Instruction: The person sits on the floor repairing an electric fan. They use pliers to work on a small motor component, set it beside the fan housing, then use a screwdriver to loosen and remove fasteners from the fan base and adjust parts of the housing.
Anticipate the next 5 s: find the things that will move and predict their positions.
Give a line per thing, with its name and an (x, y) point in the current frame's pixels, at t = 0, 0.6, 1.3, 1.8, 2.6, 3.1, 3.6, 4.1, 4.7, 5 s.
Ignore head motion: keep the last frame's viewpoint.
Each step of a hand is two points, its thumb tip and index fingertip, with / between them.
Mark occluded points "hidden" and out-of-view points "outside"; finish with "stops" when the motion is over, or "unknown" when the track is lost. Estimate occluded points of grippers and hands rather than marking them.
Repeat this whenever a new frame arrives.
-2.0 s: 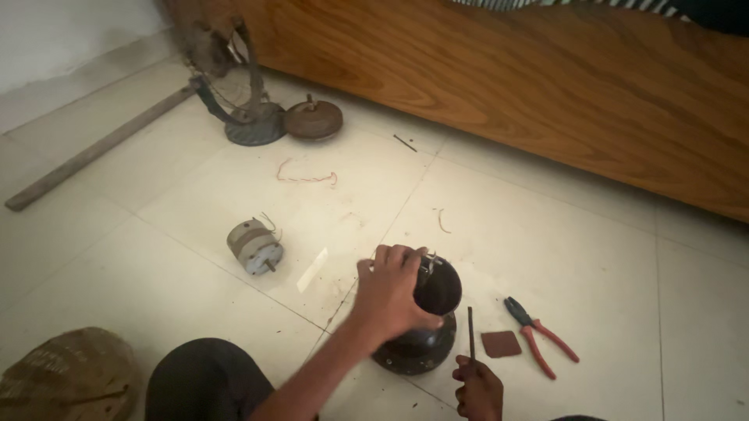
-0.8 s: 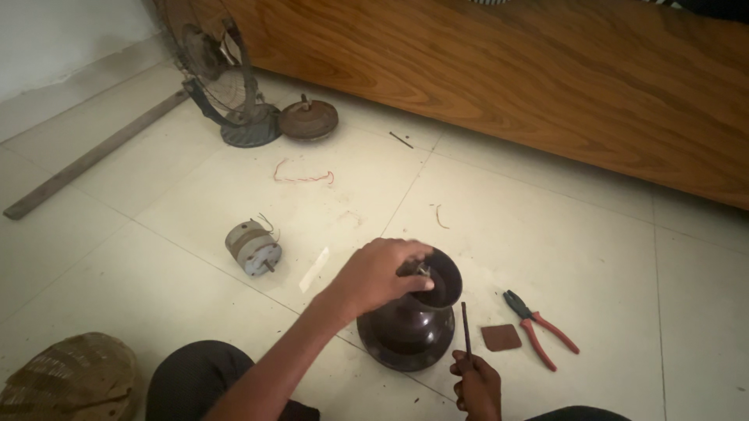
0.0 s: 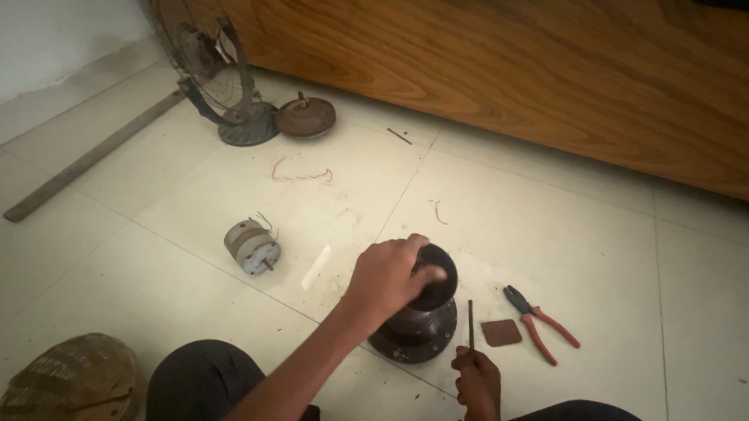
dark brown fan housing: (414, 312) (415, 315) (413, 304) (415, 298) (421, 299) (421, 296) (418, 293) (418, 293) (398, 253) (380, 231)
small grey cylindrical motor: (252, 247) (252, 247) (252, 247) (252, 247) (257, 248) (279, 261) (274, 262) (275, 257) (324, 283) (350, 308)
loop-handled metal screwdriver: (472, 345) (442, 314) stops
left hand: (436, 274)/(419, 250) (425, 271)/(431, 253) (384, 326)/(359, 305) (351, 296)/(342, 279) (285, 264)/(291, 269) (310, 280)/(317, 298) (274, 285)/(237, 288) (296, 292)/(258, 260) (336, 322)/(311, 282) (350, 345)/(343, 292)
right hand: (460, 356)/(457, 350) (444, 356)/(477, 338) (403, 346)/(451, 299) (406, 353)/(426, 352) (402, 353)/(415, 358) (404, 349)/(416, 355) (425, 335)/(453, 319) (420, 338)/(455, 317) (388, 292)/(429, 292) (397, 283)/(414, 267)

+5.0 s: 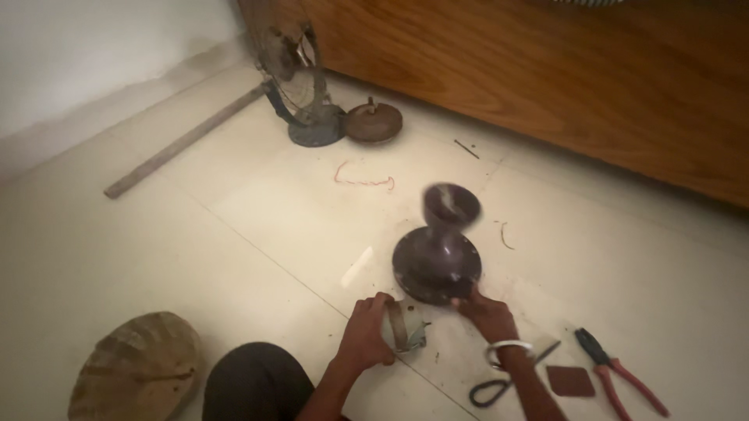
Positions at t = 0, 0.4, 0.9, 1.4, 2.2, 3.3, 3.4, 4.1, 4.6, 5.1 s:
small grey cylindrical motor: (401, 326) (418, 336) (439, 340) (447, 338) (453, 330) (463, 342) (463, 353) (451, 349) (447, 342) (441, 340)
red-handled pliers: (609, 368) (609, 368) (609, 368) (609, 368) (609, 368) (553, 403) outside outside (460, 409) (452, 412)
left hand: (392, 359)/(390, 303) (407, 371)/(412, 311) (417, 360)/(434, 314) (435, 358)/(436, 312) (429, 365)/(436, 301) (461, 382)/(463, 315) (452, 388)/(469, 328) (439, 366)/(471, 344) (429, 346)/(463, 330) (430, 359)/(450, 308)
right hand: (447, 302)/(466, 287) (425, 357)/(432, 334) (448, 378)/(454, 346) (447, 393)/(441, 355) (518, 391)/(542, 383) (533, 381)/(525, 379) (494, 404)/(493, 404) outside (454, 420)/outside (455, 407)/outside

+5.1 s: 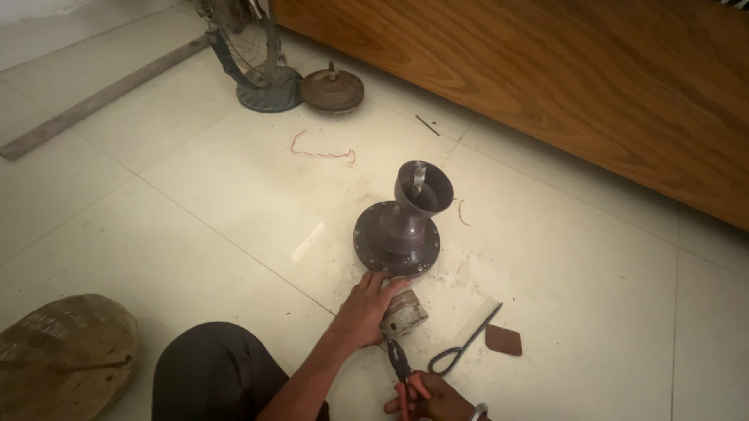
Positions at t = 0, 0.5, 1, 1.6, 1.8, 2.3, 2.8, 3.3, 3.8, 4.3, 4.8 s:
red-handled pliers: (407, 379) (404, 378) (401, 378) (412, 369) (406, 371) (399, 372) (397, 369) (403, 364) (436, 358) (415, 363) (411, 379)
left hand: (386, 331)/(407, 282) (384, 326)/(404, 281) (372, 320)/(412, 298) (373, 313)/(412, 289) (375, 322)/(410, 290) (378, 312)/(409, 286) (383, 322)/(411, 288) (376, 319)/(410, 289) (379, 325)/(408, 285) (382, 347)/(402, 285) (381, 347)/(402, 282)
right hand: (409, 373)/(398, 389) (394, 370)/(391, 376) (394, 403)/(403, 381) (407, 380)/(425, 373) (410, 385)/(412, 388) (402, 365)/(391, 391) (392, 366)/(384, 385) (398, 370)/(408, 376) (419, 362)/(423, 368) (410, 365)/(399, 377) (406, 391)/(401, 396)

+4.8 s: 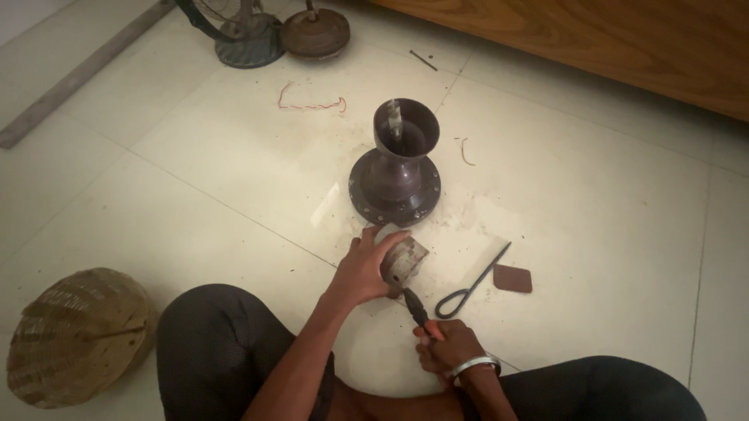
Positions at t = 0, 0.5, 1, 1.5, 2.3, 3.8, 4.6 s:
red-handled pliers: (426, 324) (441, 297) (463, 298) (462, 290) (424, 320) (413, 320) (406, 324)
left hand: (393, 296)/(408, 231) (418, 286)/(414, 252) (443, 336)/(447, 327) (431, 331)/(453, 307) (424, 264)/(381, 220) (413, 272)/(387, 226) (413, 272)/(392, 221)
right hand: (422, 335)/(418, 340) (433, 312)/(432, 315) (444, 294)/(441, 309) (447, 312)/(429, 297) (421, 316)/(430, 356) (414, 340)/(418, 353) (401, 331)/(404, 345)

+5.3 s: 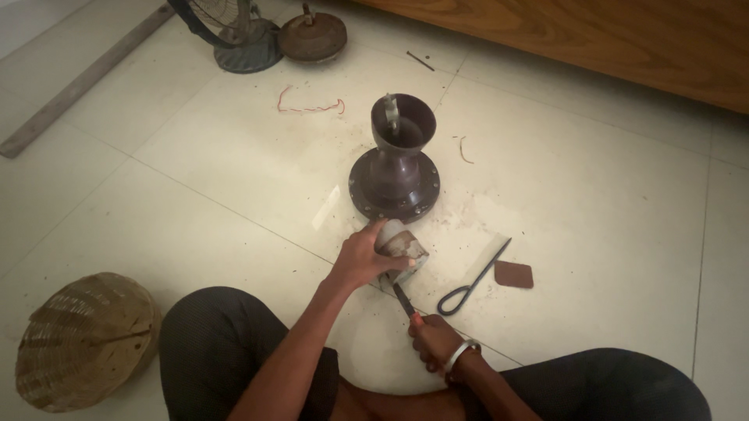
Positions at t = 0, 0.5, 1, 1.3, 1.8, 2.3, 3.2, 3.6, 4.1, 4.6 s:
small grey cylindrical motor: (398, 250) (397, 250) (396, 248) (400, 246) (405, 251) (408, 249) stops
red-handled pliers: (413, 315) (421, 316) (435, 305) (446, 297) (455, 309) (449, 295) (449, 289) (445, 287) (445, 288) (443, 294)
left hand: (413, 266)/(387, 219) (407, 268)/(380, 223) (409, 267)/(381, 227) (420, 259)/(387, 234) (430, 252)/(390, 234) (435, 242)/(404, 222) (426, 240)/(428, 235) (436, 238)/(407, 241) (404, 290)/(395, 224) (394, 271)/(394, 213)
right hand: (413, 314)/(416, 336) (418, 327)/(430, 325) (436, 318)/(451, 310) (444, 303)/(460, 299) (452, 314)/(468, 329) (441, 307)/(440, 317) (441, 341)/(450, 327) (435, 292)/(440, 317) (441, 289)/(452, 311) (443, 288)/(440, 313)

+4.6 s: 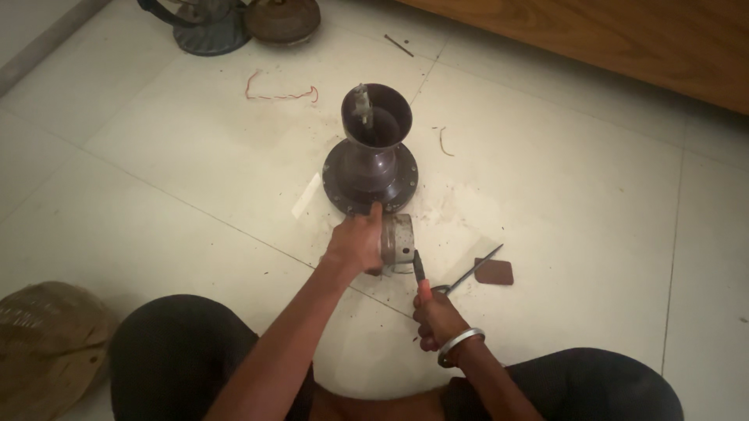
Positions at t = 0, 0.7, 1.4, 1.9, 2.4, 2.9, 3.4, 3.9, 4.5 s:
small grey cylindrical motor: (390, 241) (393, 245) (398, 245) (398, 246) (394, 252) (392, 261) (394, 255) (396, 252) (400, 249)
red-handled pliers: (424, 287) (428, 288) (433, 288) (433, 288) (428, 298) (425, 297) (425, 282) (424, 279) (428, 270)
left hand: (374, 266)/(373, 205) (387, 247)/(395, 218) (390, 249)/(398, 223) (396, 232)/(398, 210) (380, 267)/(388, 228) (376, 272)/(398, 245) (379, 264)/(392, 237) (381, 263)/(391, 235) (383, 261)/(392, 230)
right hand: (424, 281)/(421, 307) (425, 306)/(424, 309) (428, 327)/(431, 309) (430, 327)/(432, 308) (429, 305)/(423, 318) (423, 305)/(419, 318) (419, 323)/(426, 304) (416, 312)/(417, 297) (425, 309)/(420, 295)

